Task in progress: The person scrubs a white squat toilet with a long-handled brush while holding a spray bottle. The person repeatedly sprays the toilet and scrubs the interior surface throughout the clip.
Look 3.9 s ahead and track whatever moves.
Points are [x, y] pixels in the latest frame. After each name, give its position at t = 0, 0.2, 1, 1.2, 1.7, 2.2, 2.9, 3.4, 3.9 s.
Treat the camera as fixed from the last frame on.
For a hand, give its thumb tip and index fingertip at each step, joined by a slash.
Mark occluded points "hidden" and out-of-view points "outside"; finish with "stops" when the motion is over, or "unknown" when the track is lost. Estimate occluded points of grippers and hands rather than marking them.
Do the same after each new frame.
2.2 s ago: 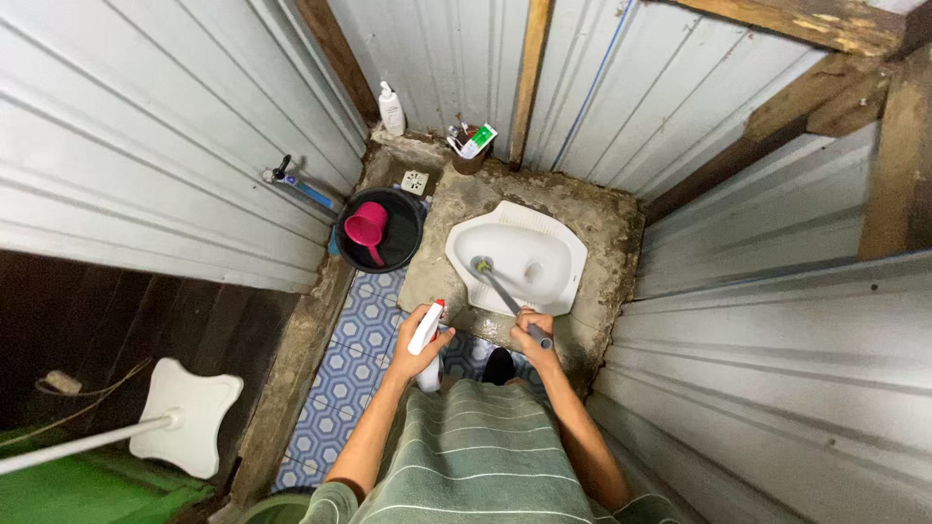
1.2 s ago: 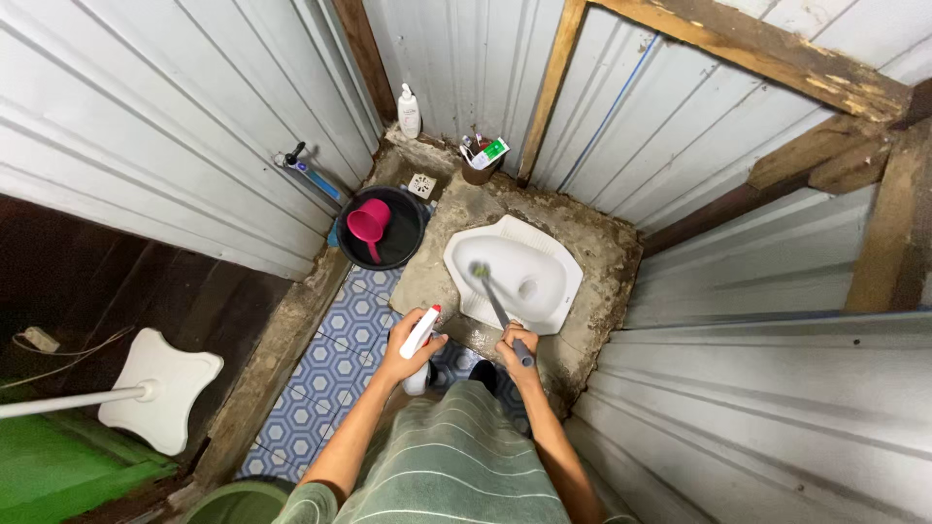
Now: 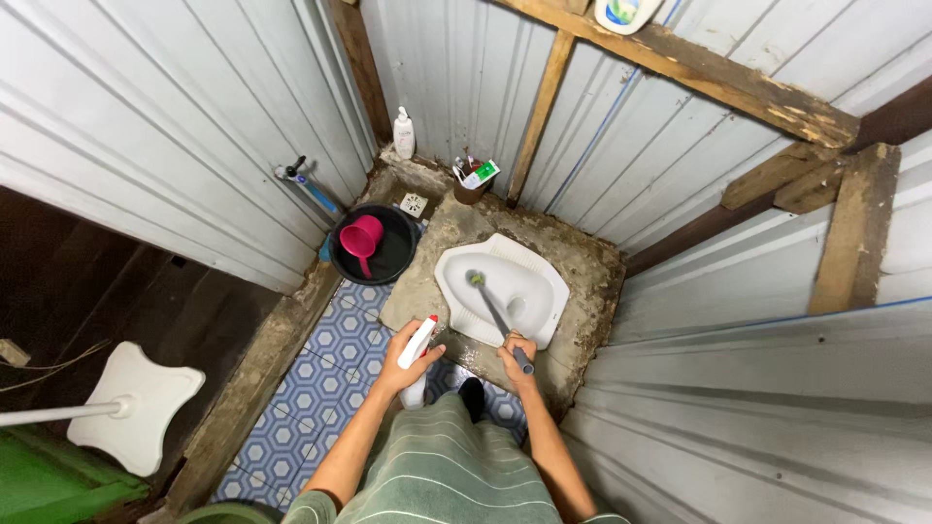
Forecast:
white spray bottle with red nozzle: [417, 355] [401, 358] [345, 419] [343, 415] [391, 392] [421, 385] [428, 393] [388, 406] [356, 415]
long gray-handled toilet brush: [499, 322] [486, 326] [429, 346] [454, 332] [475, 325] [490, 316] [505, 320] [476, 333] [459, 339]
left hand: [443, 349]/[435, 333] [430, 351]/[421, 335] [373, 407]/[362, 393] [370, 403]/[358, 387] [417, 375]/[404, 361] [446, 368]/[431, 354] [451, 378]/[437, 367] [413, 390]/[399, 375] [383, 405]/[373, 389]
right hand: [490, 338]/[504, 347] [473, 344]/[490, 351] [411, 356]/[427, 364] [431, 336]/[443, 350] [462, 339]/[476, 344] [479, 339]/[496, 341] [504, 343]/[520, 347] [475, 349]/[491, 355] [456, 352]/[470, 363]

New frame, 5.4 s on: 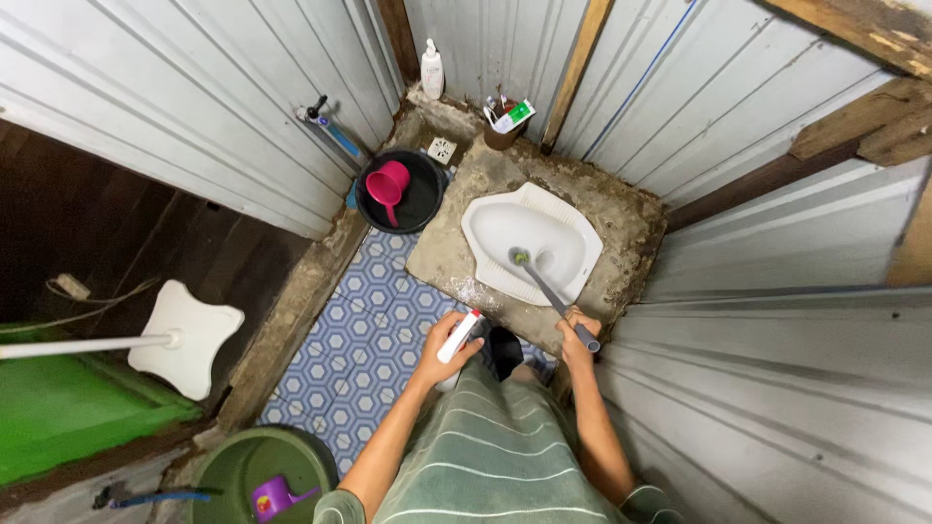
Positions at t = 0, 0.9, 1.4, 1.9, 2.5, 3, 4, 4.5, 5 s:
white spray bottle with red nozzle: [456, 345] [489, 329] [490, 329] [485, 333] [479, 335] [476, 335] [416, 361] [384, 372] [375, 379]
long gray-handled toilet brush: [556, 301] [582, 294] [577, 277] [584, 279] [589, 275] [573, 271] [507, 290] [468, 301] [459, 301]
left hand: [482, 341]/[474, 324] [514, 328]/[507, 310] [514, 326]/[508, 308] [512, 324]/[502, 307] [503, 327]/[492, 311] [501, 328]/[490, 313] [443, 355]/[431, 340] [409, 367]/[397, 350] [402, 380]/[394, 363]
right hand: [553, 316]/[572, 328] [572, 313]/[587, 323] [567, 283]/[576, 291] [586, 261]/[587, 271] [586, 256]/[588, 267] [573, 252]/[576, 263] [515, 307]/[525, 321] [478, 306]/[497, 328] [469, 306]/[483, 328]

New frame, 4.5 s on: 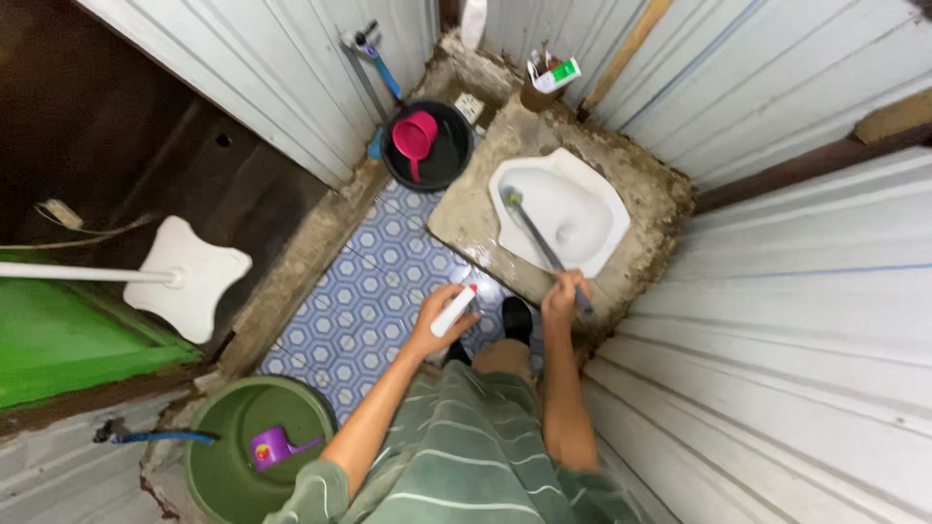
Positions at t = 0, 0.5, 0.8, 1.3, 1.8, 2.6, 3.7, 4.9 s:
white spray bottle with red nozzle: [451, 317] [444, 323] [451, 322] [451, 317] [428, 313] [463, 278] [453, 175] [402, 143]
long gray-handled toilet brush: [549, 255] [543, 253] [546, 255] [539, 244] [539, 228] [590, 200] [555, 188] [502, 166]
left hand: [477, 315]/[467, 297] [471, 327]/[464, 309] [476, 326]/[471, 306] [478, 318]/[471, 297] [453, 312]/[445, 294] [489, 276]/[481, 259] [475, 186]/[479, 165] [423, 160]/[427, 141]
right hand: [560, 261]/[577, 285] [553, 259]/[566, 282] [553, 261]/[562, 281] [517, 256]/[528, 271] [529, 236]/[539, 250] [602, 210]/[608, 226] [578, 203]/[573, 219] [492, 165]/[485, 187]

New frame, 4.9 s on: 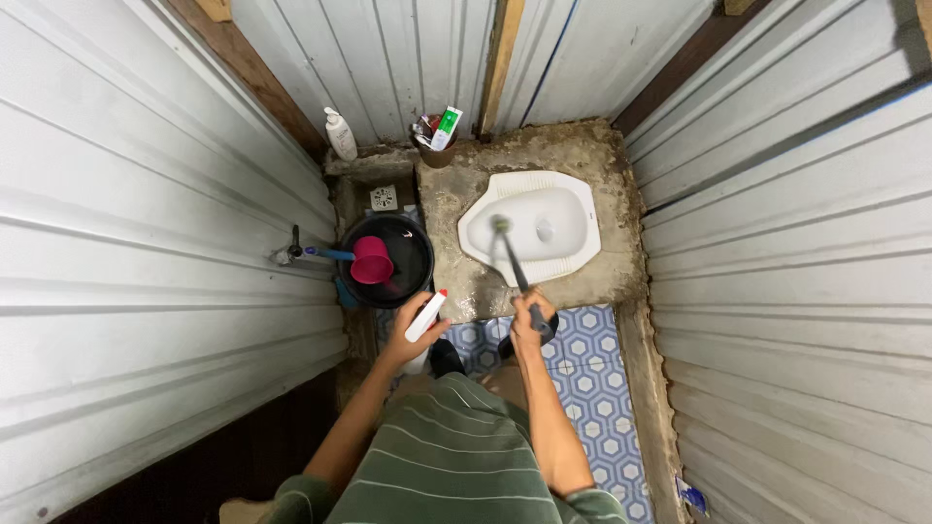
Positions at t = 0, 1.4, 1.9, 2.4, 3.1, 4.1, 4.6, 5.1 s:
white spray bottle with red nozzle: [424, 326] [439, 330] [437, 323] [448, 321] [478, 309] [463, 282] [441, 280] [421, 280]
long gray-handled toilet brush: [520, 278] [531, 300] [530, 295] [549, 296] [584, 290] [548, 282] [538, 292] [537, 296]
left hand: [450, 323]/[439, 306] [467, 329]/[460, 308] [464, 310]/[448, 300] [477, 309]/[461, 296] [516, 293]/[503, 281] [502, 281]/[501, 261] [480, 283]/[467, 267] [464, 272]/[448, 265]
right hand: [512, 284]/[523, 304] [552, 312]/[561, 337] [525, 306]/[538, 330] [552, 310]/[566, 332] [599, 305]/[611, 325] [561, 300]/[565, 323] [542, 316]/[546, 339] [553, 318]/[551, 343]

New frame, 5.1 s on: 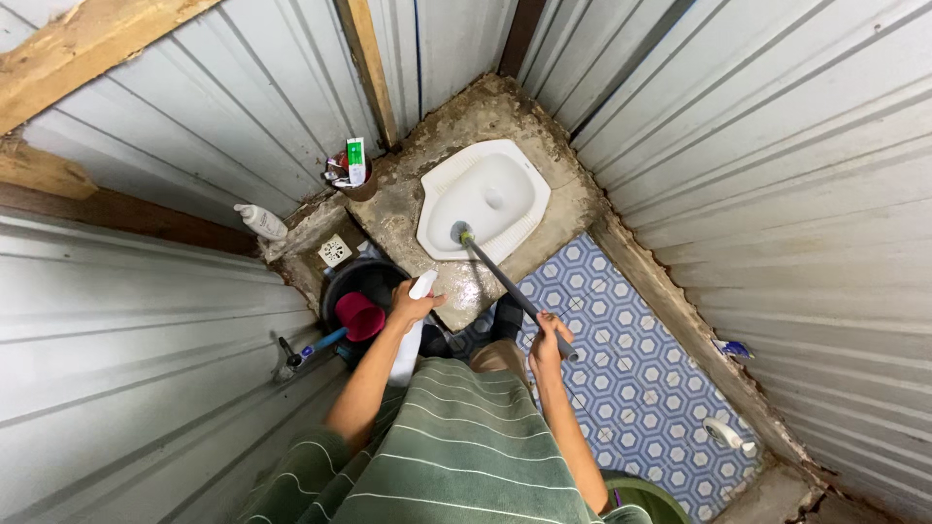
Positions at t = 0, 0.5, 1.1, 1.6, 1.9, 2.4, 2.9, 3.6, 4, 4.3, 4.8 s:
white spray bottle with red nozzle: [412, 325] [410, 332] [409, 328] [405, 331] [406, 330] [409, 335] [448, 329] [450, 362] [452, 392] [458, 411] [477, 396]
long gray-handled toilet brush: [514, 293] [501, 296] [487, 273] [500, 273] [501, 279] [499, 267] [519, 243] [510, 280] [497, 328] [488, 347] [519, 308]
left hand: [446, 297]/[429, 297] [440, 302]/[423, 300] [435, 307]/[420, 298] [430, 312]/[417, 296] [431, 310]/[417, 296] [434, 316]/[423, 302] [467, 306]/[453, 296] [467, 339]/[450, 322] [472, 374]/[457, 359] [477, 393]/[463, 376] [494, 372]/[475, 360]
right hand: [539, 304]/[548, 328] [521, 299]/[538, 323] [493, 283]/[508, 303] [525, 280]/[535, 298] [532, 283]/[540, 300] [527, 269]/[541, 289] [528, 254]/[541, 259] [552, 261]/[559, 278] [524, 304]/[534, 324] [506, 332]/[530, 354] [522, 292]/[552, 310]

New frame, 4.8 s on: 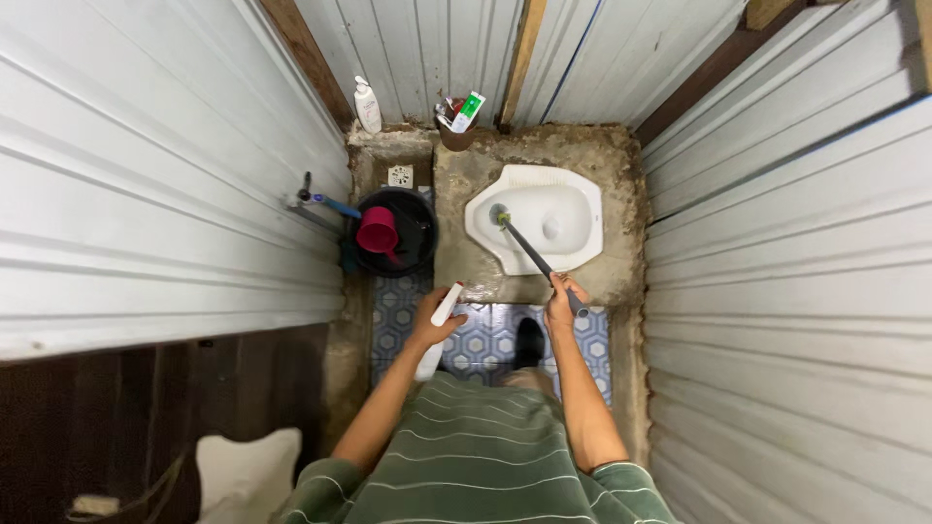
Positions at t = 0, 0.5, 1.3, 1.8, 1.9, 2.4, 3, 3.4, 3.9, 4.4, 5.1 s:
white spray bottle with red nozzle: [438, 326] [508, 328] [524, 325] [523, 318] [522, 319] [498, 319] [495, 313] [524, 305] [550, 311] [550, 321] [545, 319]
long gray-handled toilet brush: [540, 263] [600, 249] [612, 259] [610, 247] [612, 249] [585, 258] [589, 241] [609, 229] [618, 227] [623, 230] [611, 236]
left hand: [467, 318]/[458, 298] [533, 312]/[519, 295] [545, 305]/[531, 290] [548, 299]/[532, 287] [547, 300]/[532, 287] [525, 304]/[511, 278] [521, 295]/[506, 279] [547, 284]/[532, 271] [569, 286]/[552, 277] [566, 294]/[546, 286] [562, 292]/[544, 283]
right hand: [553, 253]/[565, 283] [603, 262]/[621, 274] [609, 279]/[635, 282] [608, 260]/[634, 270] [610, 257]/[634, 268] [588, 262]/[615, 272] [586, 250]/[610, 260] [603, 238]/[635, 241] [620, 239]/[646, 239] [631, 244]/[657, 241] [619, 251]/[643, 249]

